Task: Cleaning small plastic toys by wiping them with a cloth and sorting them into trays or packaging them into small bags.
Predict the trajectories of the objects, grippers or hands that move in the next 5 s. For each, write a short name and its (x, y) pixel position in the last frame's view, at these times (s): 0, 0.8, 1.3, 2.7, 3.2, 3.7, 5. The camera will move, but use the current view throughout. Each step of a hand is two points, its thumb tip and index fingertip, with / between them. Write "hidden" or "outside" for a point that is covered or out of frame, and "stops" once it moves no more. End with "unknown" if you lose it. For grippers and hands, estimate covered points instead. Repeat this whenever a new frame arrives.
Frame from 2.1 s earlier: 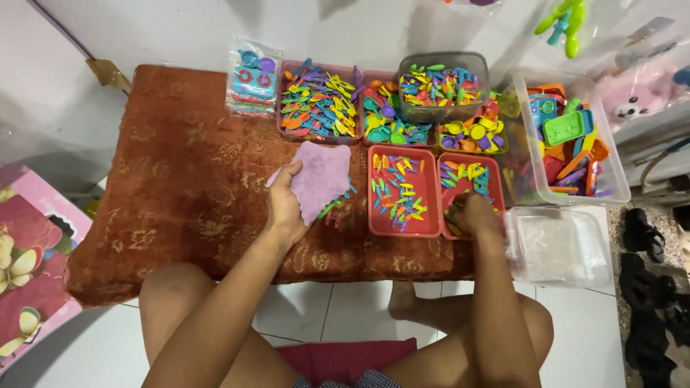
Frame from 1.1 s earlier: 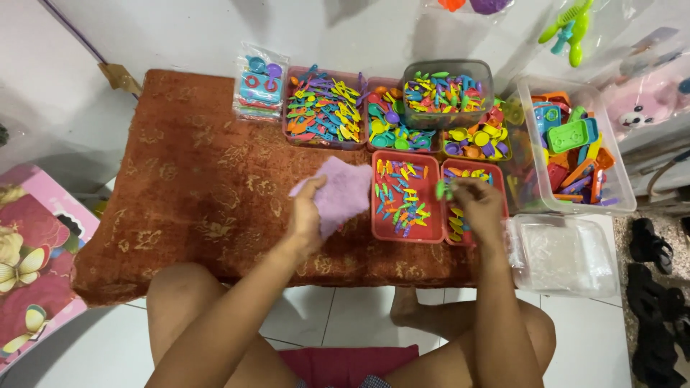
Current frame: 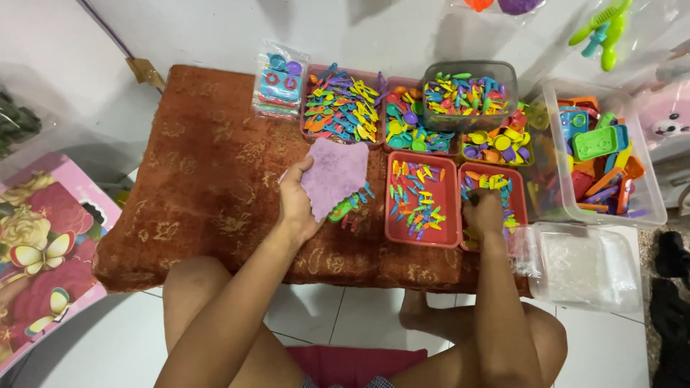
purple cloth: (334, 175) (343, 183) (345, 183) (356, 203) stops
small blue toy pieces: hidden hidden hidden (370, 197) (355, 205) (375, 186) (381, 192)
left hand: (312, 156)/(326, 153) (323, 163)/(332, 164) (329, 163)/(336, 164) (353, 178)/(366, 189) (344, 182)/(359, 192) (353, 176)/(361, 186) (348, 172)/(366, 185)
right hand: (465, 203)/(468, 194) (496, 191)/(496, 191) (483, 232)/(483, 219) (374, 202)/(369, 202) (359, 213)/(355, 213) (384, 194)/(376, 193) (386, 197)/(391, 190)

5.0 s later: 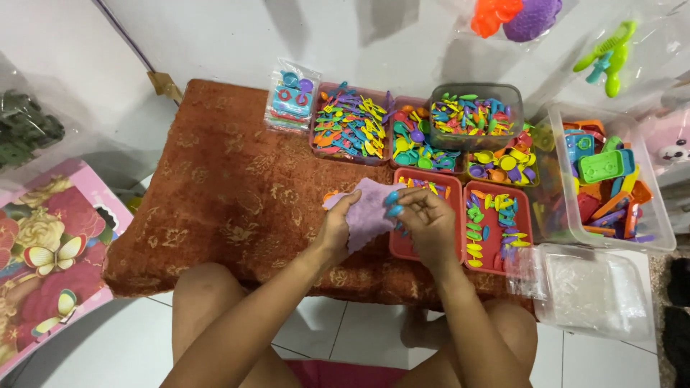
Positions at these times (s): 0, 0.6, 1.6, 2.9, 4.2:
small blue toy pieces: (392, 205) (369, 207) hidden hidden hidden
left hand: (361, 184)/(377, 197) (354, 191)/(373, 201) (352, 189)/(370, 198) (349, 182)/(379, 186) (344, 182)/(375, 185)
right hand: (397, 209)/(403, 203) (372, 217)/(367, 218) (372, 213)/(363, 207) (379, 215)/(370, 221) (369, 214)/(363, 211)

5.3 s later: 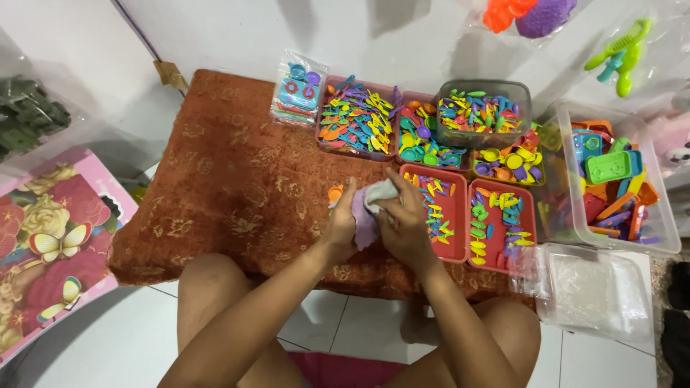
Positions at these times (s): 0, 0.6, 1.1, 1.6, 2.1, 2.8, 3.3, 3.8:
purple cloth: (370, 208) (370, 209) (366, 209) (366, 207) (368, 208) (364, 206) (365, 209) (357, 197)
left hand: (355, 178)/(386, 186) (350, 177)/(386, 189) (346, 171)/(384, 180) (342, 172)/(382, 178) (351, 171)/(389, 180) (341, 173)/(378, 178) (347, 174)/(384, 185) (346, 169)/(374, 186)
right hand: (377, 208)/(372, 207) (375, 210)/(372, 208) (382, 205)/(379, 206) (380, 208)/(373, 206) (381, 202)/(378, 201) (370, 212)/(371, 212) (375, 205)/(375, 209) (370, 202)/(375, 183)

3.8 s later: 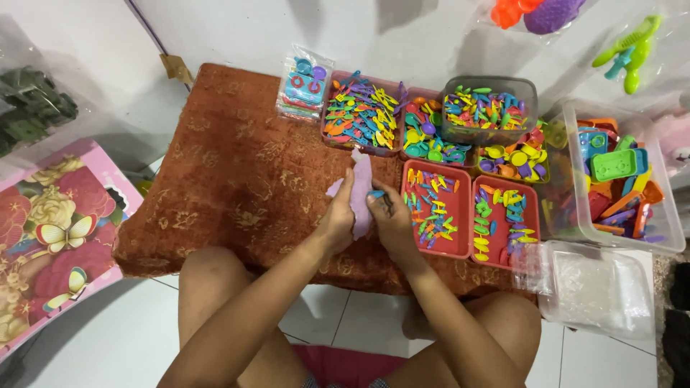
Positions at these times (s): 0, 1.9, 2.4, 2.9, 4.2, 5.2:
purple cloth: (359, 194) (281, 195) (271, 188) (274, 197) stops
small clear plastic bag: hidden hidden (591, 279) (574, 259) (437, 235) (359, 195)
left hand: (348, 165)/(376, 183) (314, 214)/(299, 186) (304, 210)/(290, 181) (337, 241)/(327, 215) (410, 221)/(409, 199) (356, 188)/(355, 182)

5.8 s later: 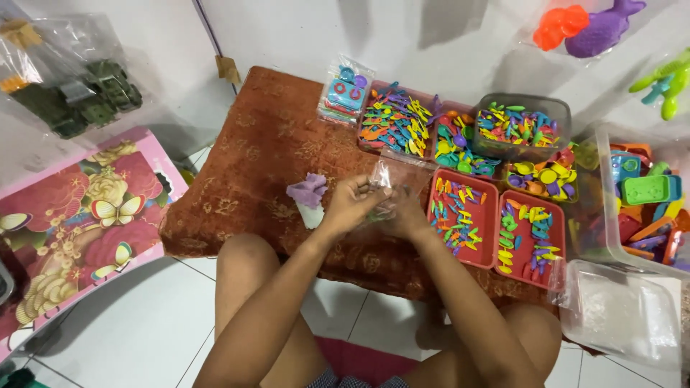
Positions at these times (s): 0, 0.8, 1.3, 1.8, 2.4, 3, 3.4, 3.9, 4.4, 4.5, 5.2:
small clear plastic bag: (383, 192) (386, 194) (406, 218) (419, 215) (410, 229) (411, 231) (414, 233) (414, 233) (412, 232) (411, 232) (412, 225)
green toy stove: (388, 202) (399, 187) (430, 185) (447, 186) (472, 175) (453, 188) (445, 190) (439, 188) (439, 192) (438, 191) (428, 212)
left hand: (392, 193)/(389, 187) (386, 187)/(388, 182) (406, 207)/(411, 202) (422, 209)/(420, 210) (420, 213)/(418, 210) (423, 212)/(423, 209) (423, 205)/(422, 201) (428, 202)/(425, 199) (424, 199)/(421, 196) (423, 198)/(420, 195) (420, 192)/(422, 190)
right hand: (374, 223)/(377, 204) (406, 193)/(416, 171) (456, 180)/(436, 173) (453, 183)/(452, 185) (470, 177)/(496, 154) (456, 188)/(474, 172) (459, 186)/(466, 179) (457, 187)/(463, 183) (446, 200)/(451, 182) (437, 214)/(449, 181) (434, 203)/(436, 192)

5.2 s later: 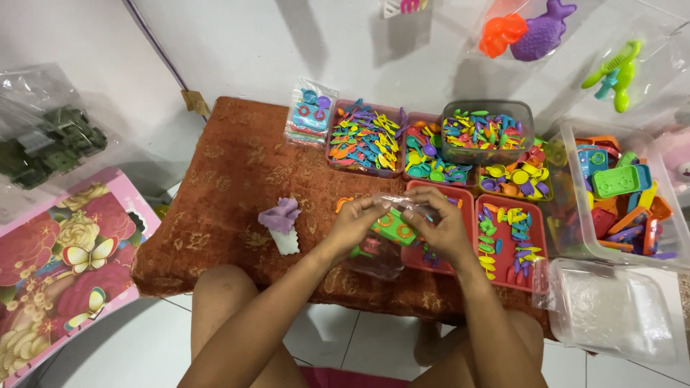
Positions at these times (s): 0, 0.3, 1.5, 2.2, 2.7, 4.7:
small clear plastic bag: (384, 239) (378, 237) (395, 199) (394, 207) (394, 210) (400, 210)
green toy stove: (395, 226) (389, 226) (392, 201) (394, 220) (386, 230) (393, 234)
left hand: (388, 206)/(390, 204) (387, 204)/(388, 202) (381, 227)/(382, 216) (393, 235)/(390, 204) (386, 232)/(388, 218) unknown
right hand: (402, 215)/(403, 205) (399, 223)/(403, 208) (411, 188)/(413, 188) (415, 189)/(410, 190) stops

